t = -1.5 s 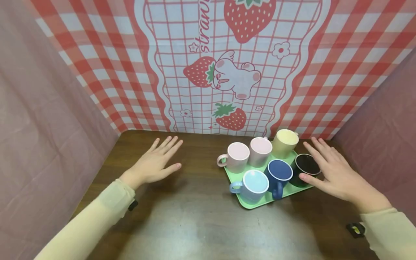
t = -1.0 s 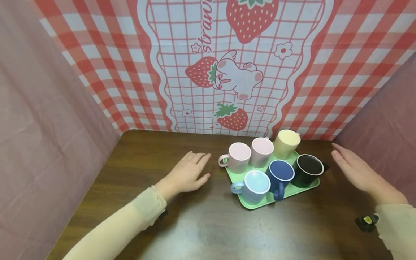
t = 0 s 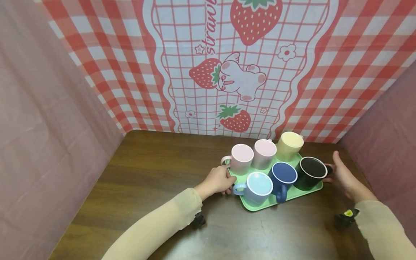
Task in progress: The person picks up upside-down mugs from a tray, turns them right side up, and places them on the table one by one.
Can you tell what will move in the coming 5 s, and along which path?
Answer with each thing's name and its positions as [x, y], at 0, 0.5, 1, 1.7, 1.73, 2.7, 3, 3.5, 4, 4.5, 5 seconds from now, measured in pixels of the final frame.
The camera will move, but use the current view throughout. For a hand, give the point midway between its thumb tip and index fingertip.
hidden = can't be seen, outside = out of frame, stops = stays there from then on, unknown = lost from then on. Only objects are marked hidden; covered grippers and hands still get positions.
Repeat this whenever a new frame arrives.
light green tray: [272, 181] [268, 182] [262, 181] [247, 179] [246, 179] [230, 184] [228, 185] stops
light blue mug: [257, 189] [251, 188] [240, 188] [220, 186] [219, 186] [198, 187] [197, 188] stops
black mug: [310, 173] [306, 176] [298, 179] [278, 183] [278, 183] [259, 192] [257, 194] stops
navy blue mug: [283, 180] [277, 181] [268, 181] [248, 183] [248, 183] [227, 187] [226, 188] stops
pale yellow mug: [290, 146] [288, 147] [284, 150] [271, 153] [271, 153] [259, 160] [257, 161] stops
pale pink mug: [241, 159] [237, 157] [232, 156] [217, 155] [216, 155] [204, 155] stops
pale pink mug: [264, 154] [261, 154] [255, 154] [241, 155] [240, 154] [228, 157] [226, 158] stops
left hand: [237, 182] [232, 178] [224, 176] [209, 174] [209, 173] [194, 174] [192, 175] [191, 176] [189, 177] [189, 177] [187, 171]
right hand: [328, 160] [323, 163] [313, 167] [298, 172] [297, 172] [278, 180] [277, 181] [277, 182] [276, 182] [276, 180] [269, 175]

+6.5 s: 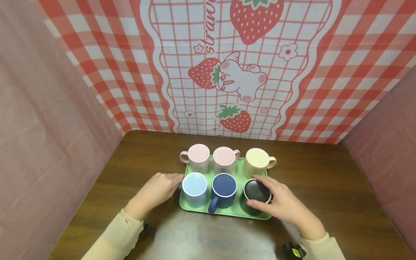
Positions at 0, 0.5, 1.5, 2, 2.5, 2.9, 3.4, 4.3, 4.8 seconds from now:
light blue mug: [195, 189] [193, 159] [213, 129] [221, 132] [228, 133] [229, 132] [229, 131] [230, 132] [246, 130]
left hand: [186, 179] [183, 149] [215, 142] [224, 146] [229, 146] [231, 146] [233, 148] [235, 154] [218, 145]
right hand: [253, 190] [253, 190] [253, 190] [253, 182] [240, 153] [233, 151] [232, 148] [235, 148] [251, 143]

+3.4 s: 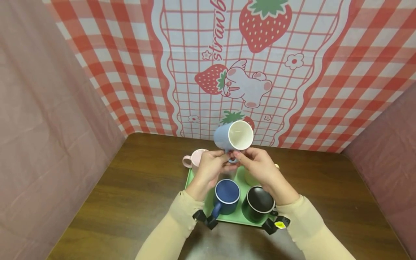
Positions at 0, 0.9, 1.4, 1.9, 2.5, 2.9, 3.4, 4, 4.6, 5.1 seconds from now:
light blue mug: [233, 136] [235, 137] [252, 135] [273, 132] [296, 138] [310, 143] [307, 147] [305, 153] stops
left hand: [237, 153] [240, 159] [223, 150] [212, 149] [213, 155] stops
right hand: [237, 153] [240, 153] [255, 149] [277, 146] [298, 149] [310, 152] [309, 154] [307, 158] [308, 161] [313, 159]

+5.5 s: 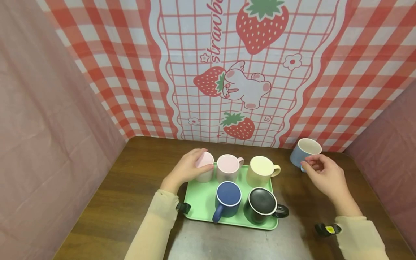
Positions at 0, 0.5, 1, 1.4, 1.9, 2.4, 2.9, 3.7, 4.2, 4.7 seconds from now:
black mug: [261, 205] [261, 205] [261, 205] [261, 205] [261, 205] [261, 206] [261, 206] [263, 205] [265, 190] [260, 170]
right hand: [306, 162] [286, 191] [277, 209] [280, 209] [282, 209] [280, 209] [283, 210] [287, 204] [292, 189] [284, 170]

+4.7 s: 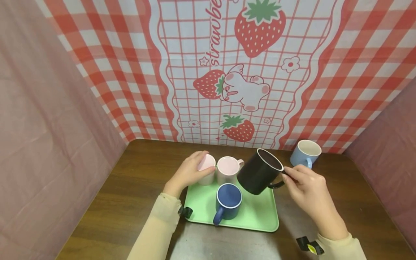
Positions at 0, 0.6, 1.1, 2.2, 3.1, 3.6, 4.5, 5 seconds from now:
black mug: [260, 171] [252, 153] [254, 143] [251, 141] [243, 143] stops
left hand: [215, 160] [216, 159] [216, 159] [218, 155] [232, 159] [238, 164] [241, 168] [242, 169]
right hand: [284, 172] [269, 162] [260, 159] [251, 160] [245, 162] [244, 162] [241, 166] [242, 166]

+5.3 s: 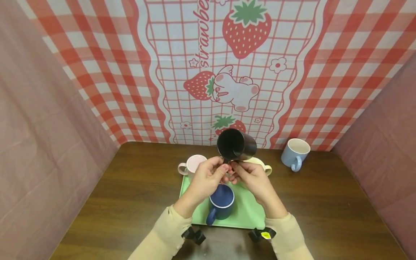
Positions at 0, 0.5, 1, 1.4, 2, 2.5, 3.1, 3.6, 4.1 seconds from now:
black mug: [236, 145] [225, 138] [215, 135] [210, 136] [180, 129] [163, 132] [153, 137] [152, 141] [152, 142]
left hand: [233, 167] [223, 161] [214, 157] [209, 157] [180, 146] [164, 145] [156, 146] stops
right hand: [234, 166] [241, 166] [258, 179] [264, 186] [265, 194] stops

